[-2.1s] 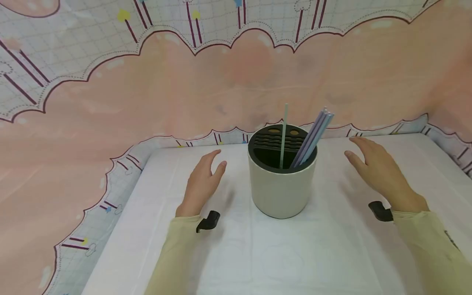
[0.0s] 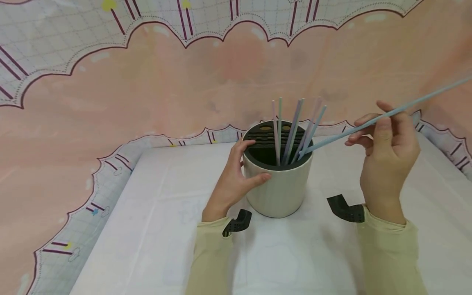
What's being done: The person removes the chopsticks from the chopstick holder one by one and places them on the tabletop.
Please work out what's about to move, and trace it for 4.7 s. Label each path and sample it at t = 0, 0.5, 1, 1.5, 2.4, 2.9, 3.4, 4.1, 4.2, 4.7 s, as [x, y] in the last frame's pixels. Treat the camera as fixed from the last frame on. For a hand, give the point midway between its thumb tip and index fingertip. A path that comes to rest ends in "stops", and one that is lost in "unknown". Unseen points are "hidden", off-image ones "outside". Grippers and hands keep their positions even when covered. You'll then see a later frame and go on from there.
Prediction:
light blue chopstick: [388, 115] [397, 119] [346, 161] [344, 181] [348, 184] stops
pink chopstick: hidden hidden hidden hidden hidden hidden [304, 138] [353, 125] [365, 122] [397, 119]
right hand: [373, 111] [386, 114] [339, 145] [337, 171] [326, 131] [304, 134] [298, 144] [336, 123] [348, 120] [402, 108]

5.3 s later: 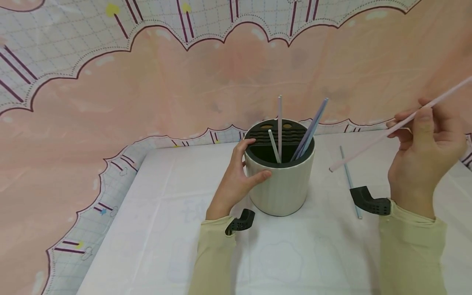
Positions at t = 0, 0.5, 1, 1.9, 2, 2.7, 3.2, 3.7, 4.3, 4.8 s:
pink chopstick: [403, 123] [350, 148] [334, 177] [336, 190] stops
right hand: [412, 105] [346, 129] [328, 160] [328, 173] [328, 173] [319, 151] [315, 145] stops

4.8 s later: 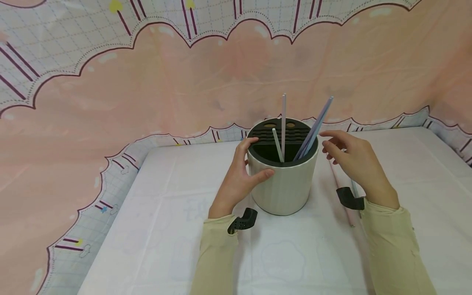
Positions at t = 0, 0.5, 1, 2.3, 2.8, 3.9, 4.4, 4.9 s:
light blue chopstick: [316, 131] [316, 131] [316, 131] [316, 131] [316, 131] [304, 140] [328, 124] [365, 115]
right hand: [317, 138] [315, 140] [314, 139] [314, 137] [320, 128] [292, 156] [310, 134] [343, 118]

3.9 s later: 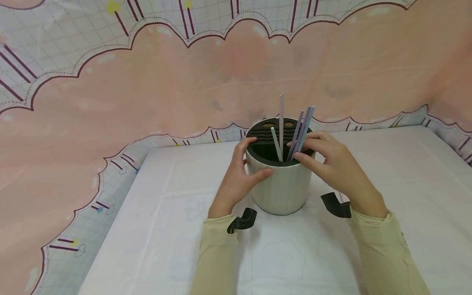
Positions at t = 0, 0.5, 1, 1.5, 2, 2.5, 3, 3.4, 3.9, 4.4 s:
light blue chopstick: [303, 139] [326, 123] [363, 113] [389, 112] [388, 114] [389, 119] [387, 119] [382, 114] stops
right hand: [291, 155] [308, 133] [341, 116] [384, 104] [383, 105] [383, 110] [379, 112] [371, 110] [369, 113] [368, 114]

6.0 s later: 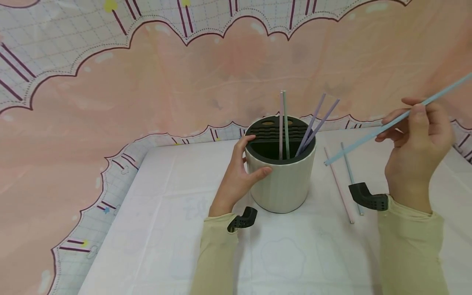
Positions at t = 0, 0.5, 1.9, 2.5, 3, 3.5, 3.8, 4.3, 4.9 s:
light blue chopstick: [403, 116] [345, 139] [334, 173] [330, 180] stops
right hand: [402, 103] [338, 122] [327, 159] [325, 162] [324, 159] [320, 150] [313, 146] [313, 146] [304, 160]

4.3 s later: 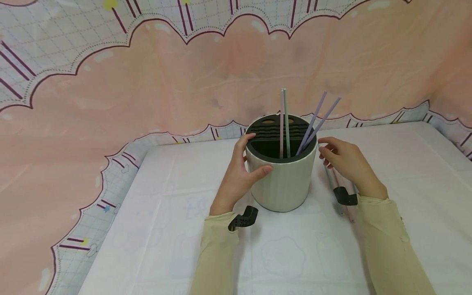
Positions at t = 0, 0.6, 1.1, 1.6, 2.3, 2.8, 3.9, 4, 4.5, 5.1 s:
purple chopstick: [320, 125] [320, 125] [320, 125] [320, 125] [325, 124] [380, 112] [358, 130] [356, 132] [347, 141] [344, 145]
right hand: [313, 146] [305, 159] [305, 142] [308, 125] [308, 132] [364, 110] [351, 120] [348, 122] [338, 128] [333, 132]

